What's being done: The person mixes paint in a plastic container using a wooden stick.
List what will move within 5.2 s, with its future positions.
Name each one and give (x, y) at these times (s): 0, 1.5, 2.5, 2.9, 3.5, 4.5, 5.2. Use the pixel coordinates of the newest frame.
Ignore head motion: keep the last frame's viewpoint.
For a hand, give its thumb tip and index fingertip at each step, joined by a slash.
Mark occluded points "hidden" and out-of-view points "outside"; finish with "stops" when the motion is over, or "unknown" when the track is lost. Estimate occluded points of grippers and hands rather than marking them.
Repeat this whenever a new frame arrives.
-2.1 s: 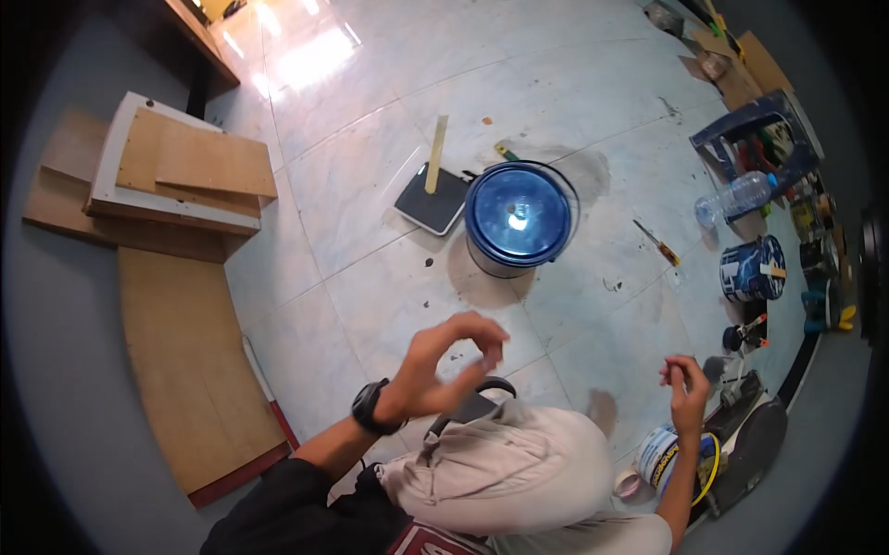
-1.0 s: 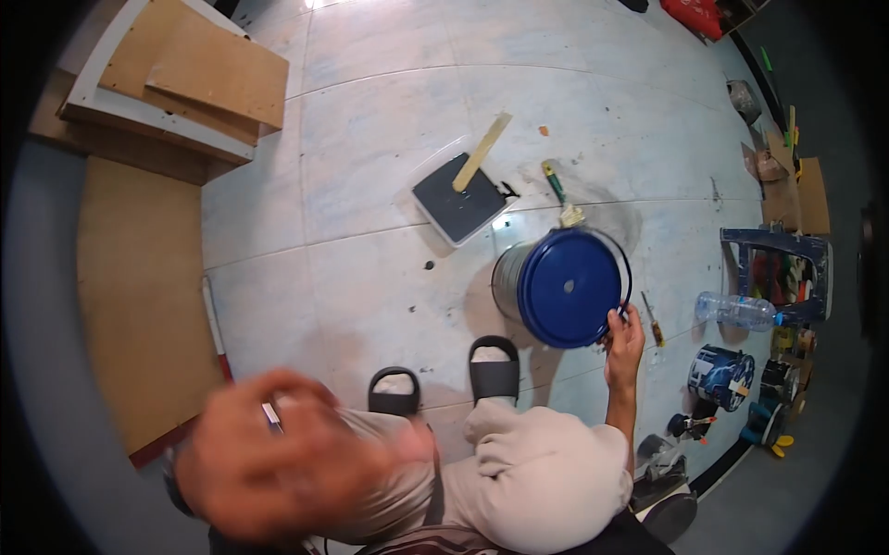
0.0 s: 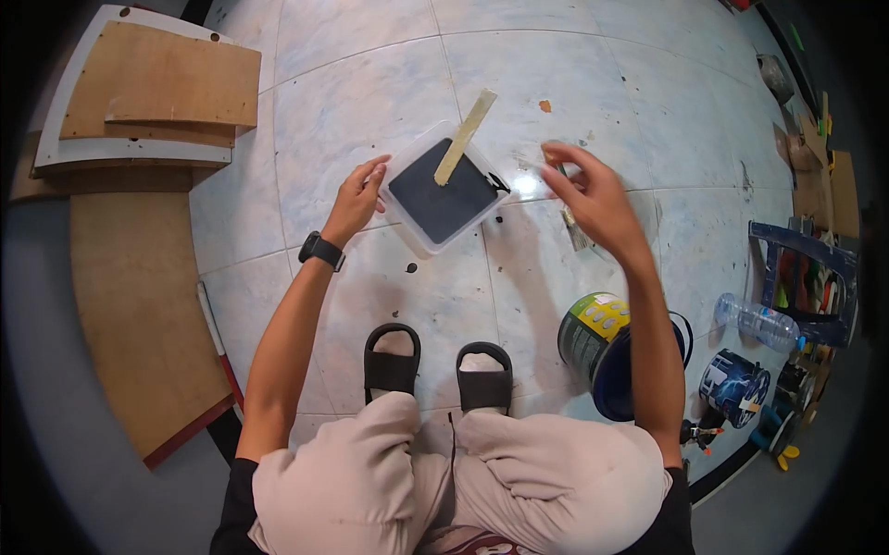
clear square plastic container: (443, 189) (491, 266) (498, 276) (497, 276) (498, 277) (489, 280) (485, 281)
flat wooden stirring stick: (464, 137) (510, 321) (530, 310) (529, 299) (501, 303) (534, 291) (530, 312)
left hand: (380, 167)/(386, 157) (438, 268)/(449, 252) (444, 294)/(449, 274) (444, 294)/(448, 272) (445, 292)/(449, 268) (452, 232)/(460, 231) (445, 234)/(451, 231)
right hand: (549, 173)/(555, 156) (526, 342)/(525, 323) (544, 328)/(545, 316) (538, 324)/(539, 311) (521, 323)/(524, 312) (540, 324)/(545, 304) (536, 342)/(540, 327)

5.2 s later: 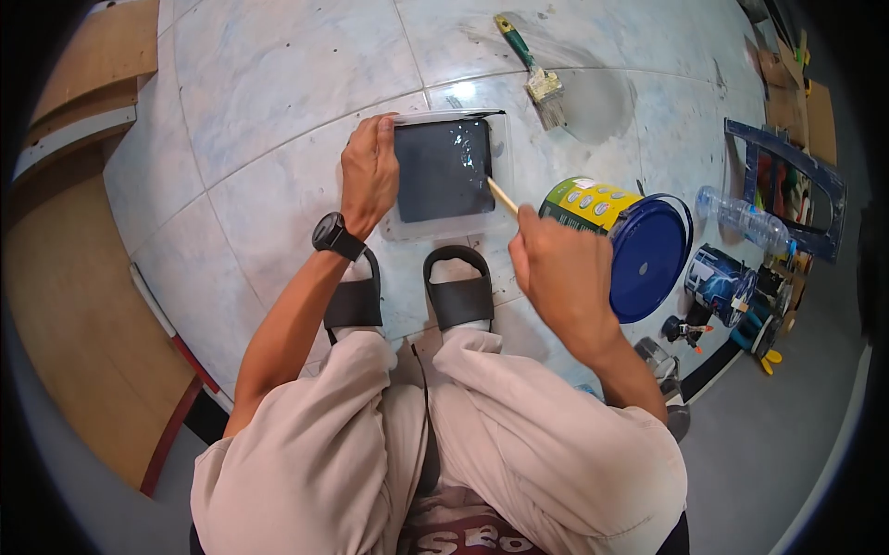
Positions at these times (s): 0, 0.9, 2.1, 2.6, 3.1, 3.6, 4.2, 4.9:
flat wooden stirring stick: (507, 201) (460, 207) (499, 195) (480, 214) (477, 180) (497, 196) (465, 208) (489, 155)
right hand: (523, 236)/(524, 217) (493, 230)/(491, 218) (521, 220)/(518, 207) (513, 222)/(513, 210) (511, 206)/(510, 198) (517, 214)/(516, 202) (485, 221)/(488, 217) (509, 188)/(516, 176)

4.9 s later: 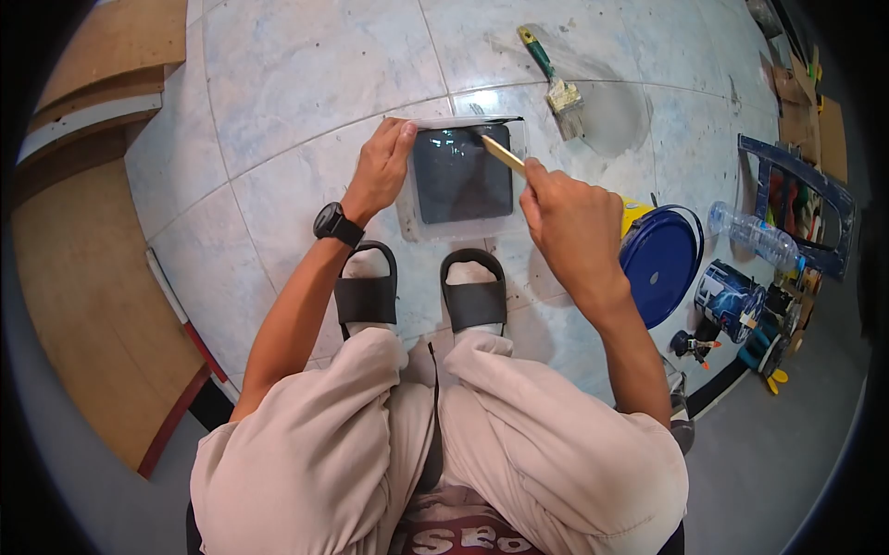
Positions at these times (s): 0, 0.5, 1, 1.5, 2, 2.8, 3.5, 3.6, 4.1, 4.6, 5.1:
flat wooden stirring stick: (510, 160) (469, 218) (520, 198) (494, 167) (475, 175) (523, 159) (506, 224) (489, 225) (521, 188) (479, 204) (517, 209)
right hand: (527, 192)/(535, 181) (493, 233)/(503, 235) (534, 223)/(546, 219) (511, 194)/(523, 198) (504, 200)/(509, 203) (541, 184)/(549, 178) (538, 225)/(537, 218) (519, 227)/(518, 220) (546, 204)/(546, 200) (513, 217)/(512, 208) (539, 221)/(538, 215)

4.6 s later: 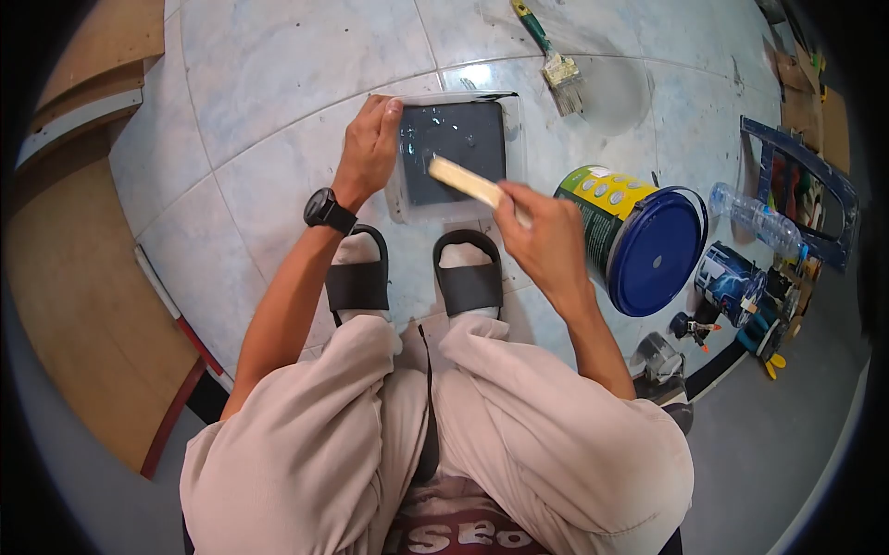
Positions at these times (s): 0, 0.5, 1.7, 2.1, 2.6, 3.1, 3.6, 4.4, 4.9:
flat wooden stirring stick: (472, 185) (513, 190) (478, 171) (480, 193) (496, 165) (503, 157) (464, 181) (482, 146) (460, 193)
right hand: (508, 198)/(507, 188) (537, 202)/(535, 196) (520, 189)/(517, 184) (517, 195)/(515, 188) (525, 186)/(527, 188) (511, 175)/(526, 183) (491, 183)/(508, 187) (499, 168)/(513, 180) (481, 189)/(494, 195)

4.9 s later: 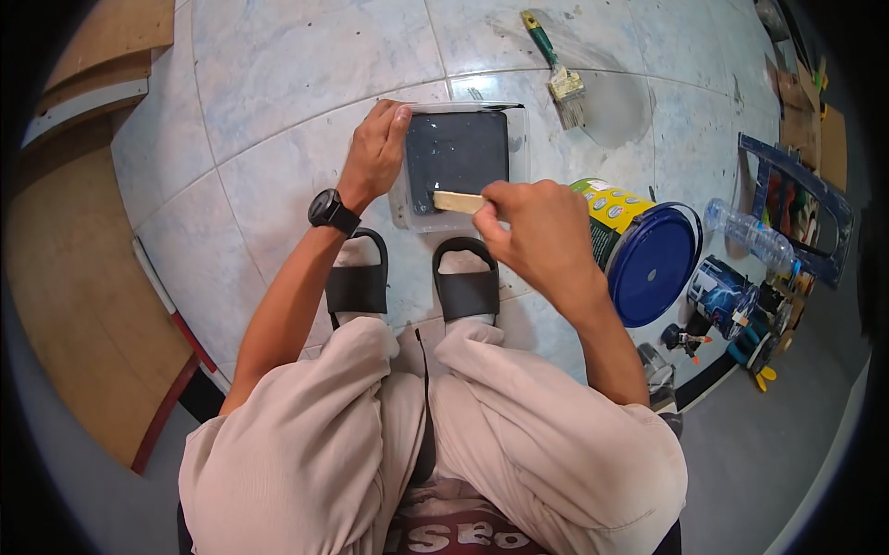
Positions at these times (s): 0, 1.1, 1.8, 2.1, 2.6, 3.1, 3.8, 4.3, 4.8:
flat wooden stirring stick: (465, 203) (469, 162) (487, 191) (473, 184) (486, 193) (498, 135) (480, 101) (450, 139) (504, 129)
right hand: (486, 199)/(499, 206) (505, 173)/(503, 170) (518, 182)/(522, 184) (507, 181)/(517, 185) (517, 187)/(526, 194) (531, 140)/(530, 137) (495, 100)/(498, 98) (448, 122)/(451, 126) (513, 123)/(510, 119)

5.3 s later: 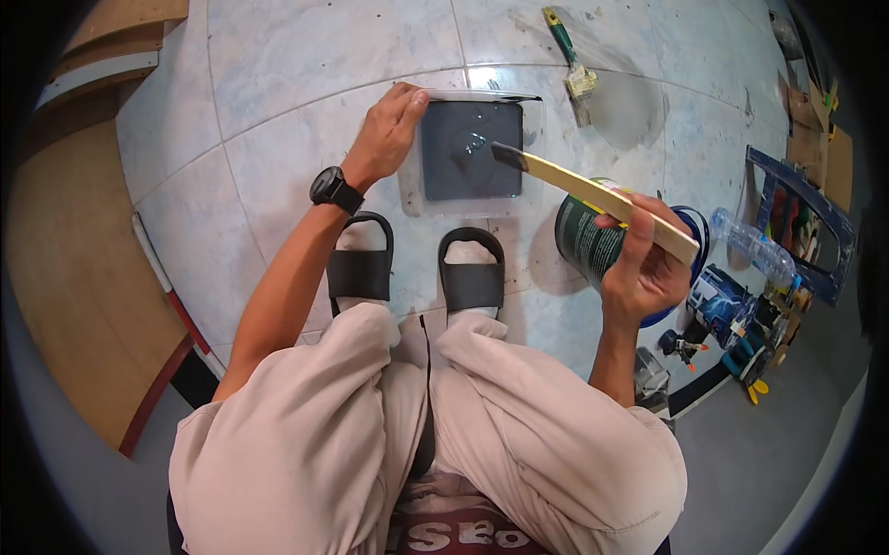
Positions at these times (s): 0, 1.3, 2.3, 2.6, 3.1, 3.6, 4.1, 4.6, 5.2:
flat wooden stirring stick: (590, 193) (535, 183) (541, 127) (564, 174) (554, 169) (513, 191) (553, 177) (556, 156) (546, 160)
left hand: (423, 93)/(429, 100) (422, 93)/(426, 100) (424, 94)/(429, 99) (431, 94)/(431, 99) (407, 91)/(419, 89) (391, 99)/(415, 93) stops
right hand: (631, 212)/(632, 193) (543, 177)/(544, 171) (531, 132)/(534, 120) (571, 167)/(570, 164) (561, 171)/(565, 165) (543, 190)/(533, 185) (567, 173)/(564, 170) (574, 164)/(570, 155) (569, 167)/(560, 159)

